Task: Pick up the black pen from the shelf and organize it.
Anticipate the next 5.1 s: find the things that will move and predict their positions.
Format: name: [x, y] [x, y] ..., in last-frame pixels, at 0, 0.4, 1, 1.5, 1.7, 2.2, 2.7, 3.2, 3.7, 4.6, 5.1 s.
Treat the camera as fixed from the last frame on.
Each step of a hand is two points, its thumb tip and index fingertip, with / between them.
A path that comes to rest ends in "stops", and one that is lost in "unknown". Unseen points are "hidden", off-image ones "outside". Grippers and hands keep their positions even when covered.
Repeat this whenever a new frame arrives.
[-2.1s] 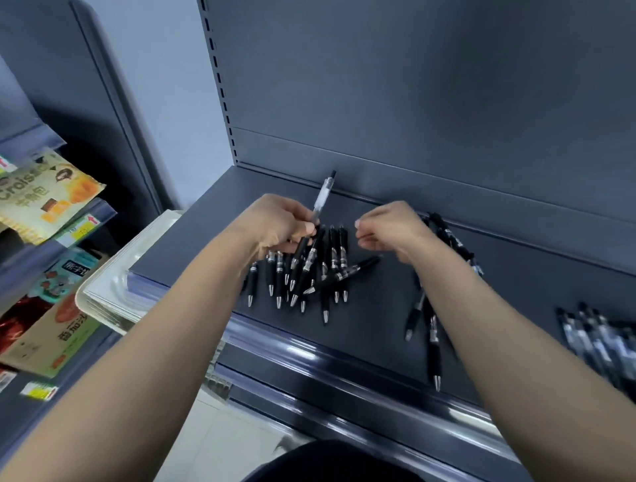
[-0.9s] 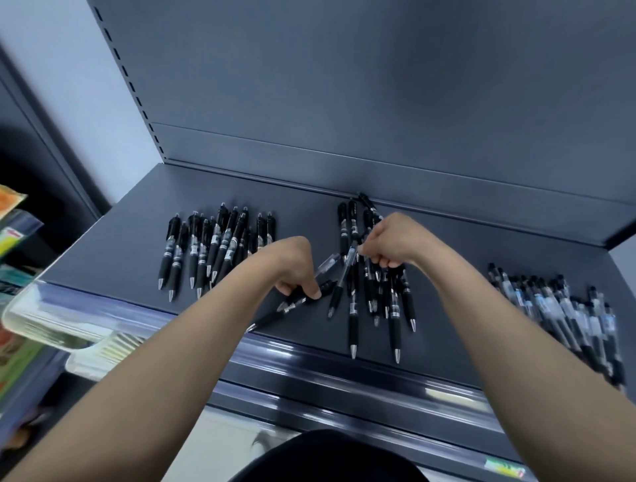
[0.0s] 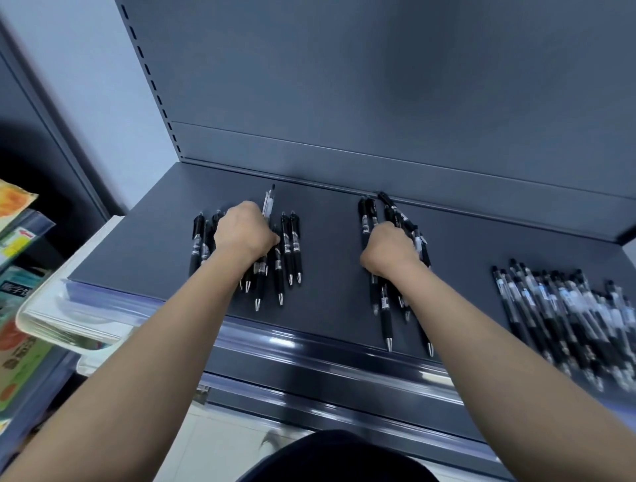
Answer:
clear pen with black grip: [264, 224] [331, 240] [494, 280] [531, 310] [528, 314] [511, 313] hidden hidden hidden hidden hidden
clear pen with black grip: [374, 273] [431, 273] [539, 273] [601, 318] [601, 323] hidden hidden hidden hidden hidden hidden
black retractable pen: [385, 305] [385, 305] [385, 305] [385, 305] [385, 305] [385, 305] [394, 313] [392, 312] [383, 277] [386, 269] [395, 259]
clear pen with black grip: hidden hidden hidden hidden hidden hidden [401, 266] [401, 266] [401, 266] [396, 263] [403, 253]
pair of black retractable pens: [423, 333] [423, 333] [423, 333] [423, 333] [423, 333] [423, 333] [426, 310] [433, 303] [437, 277] [434, 275] [439, 262]
black retractable pen: hidden hidden hidden hidden hidden [363, 228] [363, 228] [363, 228] [363, 228] [324, 234] [337, 236]
left hand: [274, 238]/[258, 236] [345, 249]/[331, 246] [499, 292]/[490, 277] [550, 321]/[524, 311] [536, 313]/[525, 309] [483, 282]/[488, 278] [401, 291]/[377, 287] [398, 295]/[387, 290] [385, 258]/[389, 260] [392, 261]/[390, 259] [403, 253]/[408, 248]
right hand: [378, 260]/[386, 239] [377, 260]/[390, 260] [543, 266]/[541, 270] [608, 307]/[615, 319] [606, 306]/[620, 317] [550, 263]/[558, 276] [409, 288]/[444, 284] [424, 287]/[434, 288] [422, 267]/[447, 269] [419, 266]/[433, 264] [416, 252]/[422, 250]

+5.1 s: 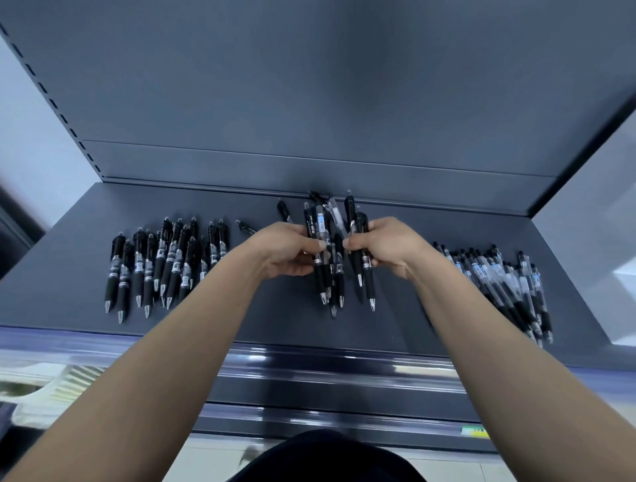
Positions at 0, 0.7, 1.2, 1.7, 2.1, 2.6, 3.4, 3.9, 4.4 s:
black retractable pen: [316, 255] [394, 267] [448, 294] [420, 283] [380, 268] [242, 257] [160, 272] hidden hidden
clear pen with black grip: [324, 248] [404, 263] [453, 284] hidden hidden hidden hidden hidden hidden
pair of black retractable pens: [360, 252] [426, 274] [525, 283] [471, 274] [414, 269] [293, 264] [217, 257] hidden hidden
black retractable pen: [248, 230] [248, 230] [248, 230] [248, 230] [248, 230] [248, 230] [262, 240] [271, 246] [279, 241]
black retractable pen: [322, 200] [322, 200] [322, 200] [322, 200] [322, 200] [322, 200] [322, 200] [325, 207] [333, 213]
left hand: [325, 248]/[328, 242] [410, 257]/[406, 254] [468, 285]/[444, 278] [434, 277]/[432, 277] [392, 258]/[394, 257] [255, 245]/[255, 240] [161, 258]/[138, 254] [271, 230]/[259, 236] [281, 221]/[266, 216]
right hand: [339, 246]/[345, 243] [405, 267]/[413, 267] [501, 267]/[514, 272] [449, 260]/[454, 263] [394, 261]/[400, 260] [268, 253]/[274, 255] [222, 252]/[221, 255] [328, 212]/[322, 216] [338, 220]/[350, 225]

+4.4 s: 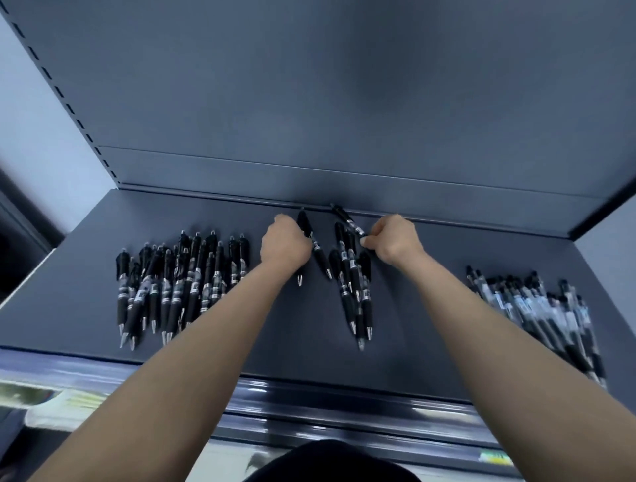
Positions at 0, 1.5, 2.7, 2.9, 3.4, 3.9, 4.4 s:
black retractable pen: [299, 258] [192, 296] hidden hidden hidden hidden hidden
black retractable pen: [356, 228] [258, 283] hidden hidden hidden hidden hidden
black retractable pen: [315, 244] [217, 276] [244, 288] [244, 288] [244, 288] [244, 288] hidden
pair of black retractable pens: [343, 276] [343, 276] [343, 276] [347, 288] [349, 286] [355, 268] [389, 245]
pair of black retractable pens: [364, 286] [364, 286] [364, 286] [367, 296] [366, 289] [381, 271] [429, 252]
clear pen with black grip: [358, 303] [358, 303] [358, 303] [358, 303] [352, 300] [364, 287] [408, 260]
left hand: [304, 239]/[287, 232] [215, 277]/[174, 281] [335, 272]/[322, 276] [359, 268]/[339, 277] [356, 277]/[350, 272] [365, 267]/[376, 258] [396, 249]/[402, 243]
right hand: [364, 239]/[376, 244] [252, 296]/[260, 298] [375, 275]/[386, 281] [366, 286]/[373, 287] [356, 272]/[361, 274] [366, 255]/[366, 255] [410, 242]/[412, 239]

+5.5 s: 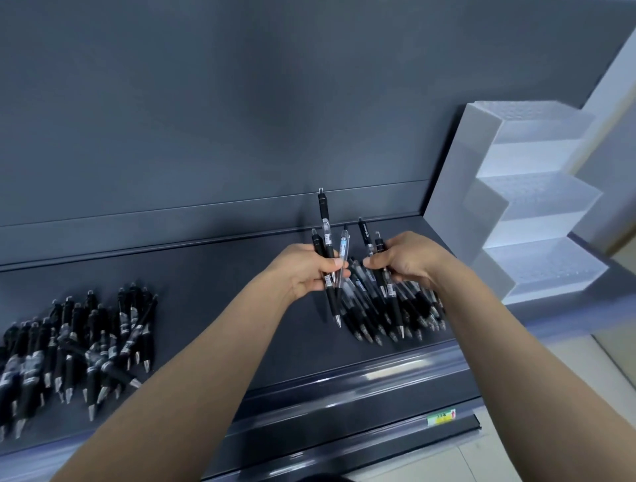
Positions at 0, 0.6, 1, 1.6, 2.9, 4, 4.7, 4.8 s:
pair of black retractable pens: [328, 263] [298, 264] [106, 302] [4, 347] [67, 322] [50, 360] [78, 354] [79, 354]
pair of black retractable pens: [384, 278] [352, 272] [188, 307] [117, 338] hidden hidden hidden hidden
clear pen with black grip: [341, 266] [310, 267] [132, 296] [47, 334] [113, 315] [170, 319] [178, 332] [181, 329]
left hand: [342, 270]/[342, 260] [310, 269]/[309, 261] [134, 296]/[128, 288] [44, 337]/[41, 332] [100, 320]/[99, 306] [94, 339]/[73, 358] [103, 330]/[83, 329] [104, 329]/[81, 329]
right hand: [360, 262]/[373, 254] [327, 259]/[337, 251] [169, 299]/[177, 285] [105, 312]/[114, 315] [93, 293]/[98, 289] [144, 308]/[150, 303] [155, 315]/[163, 311] [157, 312]/[164, 307]

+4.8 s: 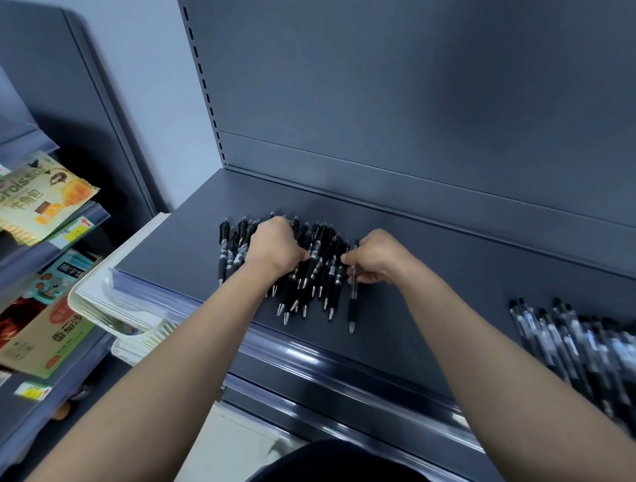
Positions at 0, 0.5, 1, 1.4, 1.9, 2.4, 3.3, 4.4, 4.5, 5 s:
clear pen with black grip: [354, 285] [364, 263] [486, 259] [626, 309] [592, 369] hidden hidden hidden hidden hidden
left hand: [308, 256]/[293, 248] [297, 243]/[291, 240] [461, 231]/[464, 213] [630, 336]/[635, 312] [597, 372]/[585, 348] outside/[618, 348] outside/[619, 338] outside outside outside
right hand: [342, 260]/[351, 260] [351, 232]/[356, 236] [487, 240]/[481, 237] [631, 290]/[621, 279] outside outside outside outside outside outside

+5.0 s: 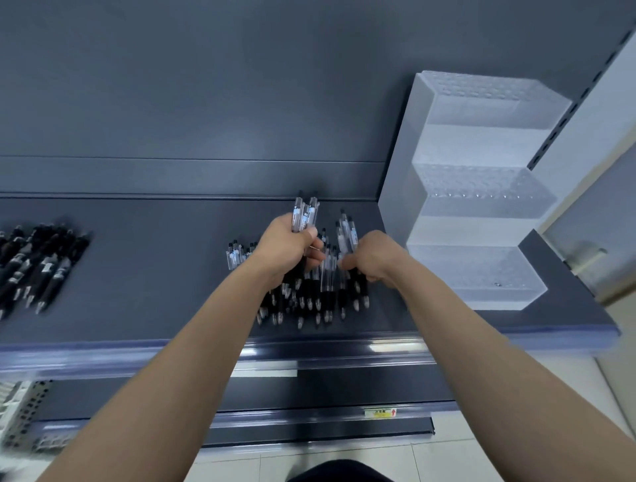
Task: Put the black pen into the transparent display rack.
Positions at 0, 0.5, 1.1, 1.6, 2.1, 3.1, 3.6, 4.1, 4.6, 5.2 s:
bunch of clear pens: [301, 238] [373, 123] [408, 114] [398, 130] [399, 135] [399, 139] [400, 146] [407, 142] [413, 137] [412, 133]
clear pen with black grip: [345, 260] [456, 92] [455, 112] [440, 126] [436, 136] stops
clear pen with black grip: [350, 253] [475, 74] [462, 100] [444, 113] [450, 119] [457, 118] [442, 138] [449, 142] stops
clear pen with black grip: [359, 263] [477, 101] [459, 159] [451, 175] [454, 182] [477, 175] [472, 188] [492, 145] [478, 123] [460, 144]
left hand: [313, 226]/[314, 229] [386, 109]/[399, 105] [420, 101]/[436, 92] [410, 117]/[420, 111] [411, 122]/[420, 115] [412, 125]/[423, 120] [413, 135]/[425, 126] [422, 128]/[432, 124] [425, 123]/[433, 117] [425, 122]/[441, 115]
right hand: [338, 262]/[360, 264] [445, 97]/[450, 109] [452, 108]/[458, 127] [439, 133]/[449, 147] [444, 129]/[443, 148] [437, 132]/[447, 139] [428, 152]/[444, 160] [468, 106]/[488, 118] [490, 97]/[490, 94] [460, 126]/[478, 139]

